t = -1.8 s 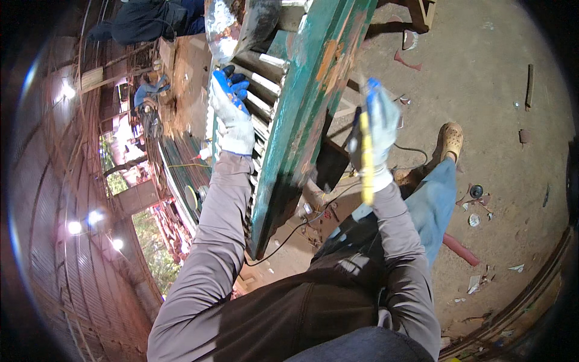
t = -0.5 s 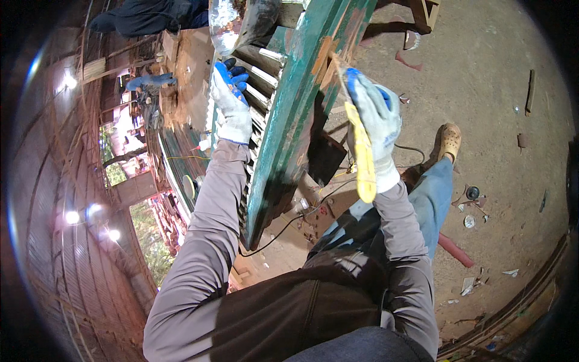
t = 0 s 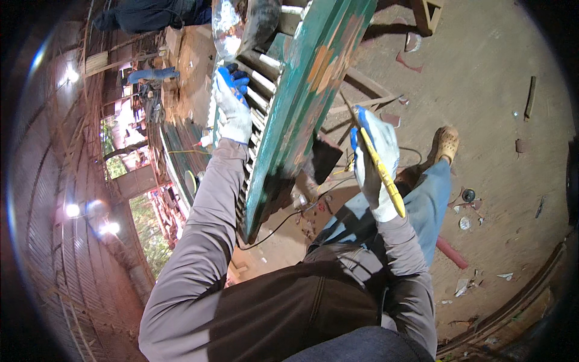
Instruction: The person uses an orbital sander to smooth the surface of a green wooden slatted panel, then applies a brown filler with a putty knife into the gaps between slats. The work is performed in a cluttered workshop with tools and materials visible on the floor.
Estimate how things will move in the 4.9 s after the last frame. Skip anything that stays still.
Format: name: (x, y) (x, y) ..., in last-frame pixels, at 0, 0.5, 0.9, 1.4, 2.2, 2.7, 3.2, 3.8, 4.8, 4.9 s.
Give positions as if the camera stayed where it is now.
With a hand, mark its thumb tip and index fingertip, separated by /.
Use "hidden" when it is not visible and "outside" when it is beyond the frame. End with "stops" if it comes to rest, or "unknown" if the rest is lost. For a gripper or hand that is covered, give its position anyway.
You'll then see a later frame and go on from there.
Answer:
metal bowl of brown filler: (242, 20) (242, 20) (246, 21) outside hidden hidden hidden hidden outside outside
yellow-handled putty knife: (373, 152) (430, 143) (531, 124) hidden hidden hidden hidden hidden hidden hidden
left hand: (217, 69)/(233, 65) (218, 87)/(231, 80) (223, 59)/(240, 64) (217, 22)/(236, 13) unknown
right hand: (354, 137)/(359, 114) (404, 126)/(410, 108) (510, 100)/(515, 83) unknown

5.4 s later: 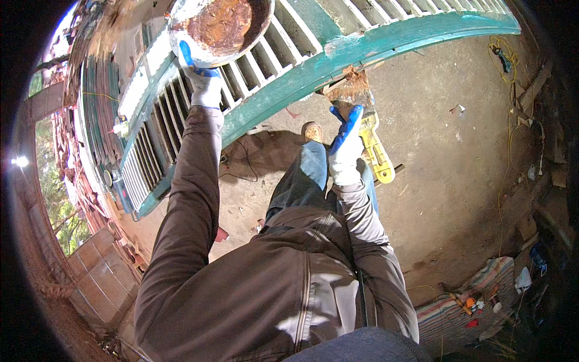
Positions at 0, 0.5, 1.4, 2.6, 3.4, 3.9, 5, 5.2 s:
metal bowl of brown filler: (223, 24) (221, 29) (226, 22) (230, 23) (230, 21) (229, 21) (215, 16) (213, 16)
yellow-handled putty knife: (366, 127) (332, 112) (307, 113) (315, 98) (329, 85) (281, 124) (334, 125) (302, 116)
right hand: (333, 121)/(349, 106) (338, 97)/(349, 81) (324, 112)/(329, 86) (333, 101)/(343, 76) (346, 90)/(360, 68) (299, 119)/(309, 99) (329, 107)/(344, 97) (300, 108)/(314, 95)

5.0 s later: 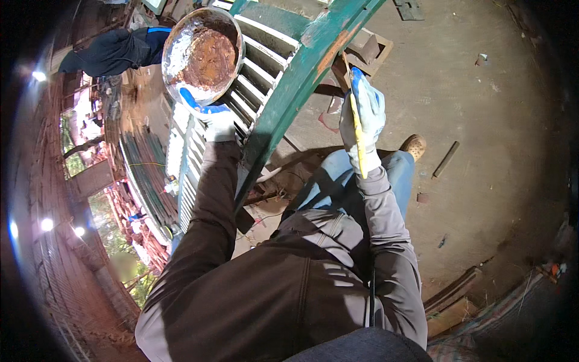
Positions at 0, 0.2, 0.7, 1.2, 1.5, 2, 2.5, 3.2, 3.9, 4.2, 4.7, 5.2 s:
metal bowl of brown filler: (204, 57) (200, 57) (197, 58) (194, 61) (195, 60) (197, 59) (197, 62) outside outside outside outside outside
yellow-handled putty knife: (356, 113) (320, 117) (333, 113) (332, 127) (334, 109) (348, 119) (353, 109) (469, 69) outside outside outside outside
left hand: (181, 90)/(184, 76) (192, 97)/(176, 85) (193, 94)/(171, 86) (186, 109)/(166, 92) (187, 104)/(168, 87) (183, 97)/(174, 77) (189, 106)/(173, 89) outside outside outside outside outside
right hand: (344, 96)/(351, 79) (317, 109)/(322, 90) (325, 99)/(332, 84) (325, 105)/(328, 89) (326, 94)/(333, 75) (334, 101)/(341, 83) (338, 99)/(343, 82) (459, 48)/(459, 40) unknown

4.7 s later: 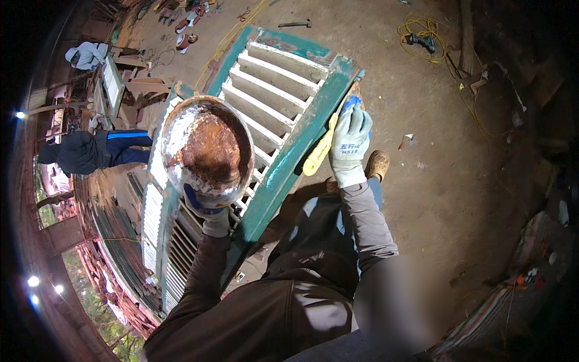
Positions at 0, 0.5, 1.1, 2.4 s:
metal bowl of brown filler: (207, 150) (204, 148) (206, 152) (254, 103)
yellow-handled putty knife: (332, 127) (352, 141) (361, 133) (353, 166)
left hand: (194, 191)/(188, 174) (188, 191)/(186, 174) (188, 193)/(185, 176) (243, 154)/(211, 135)
right hand: (344, 119)/(349, 105) (355, 138)/(362, 110) (363, 126)/(366, 97) (347, 150)/(351, 131)

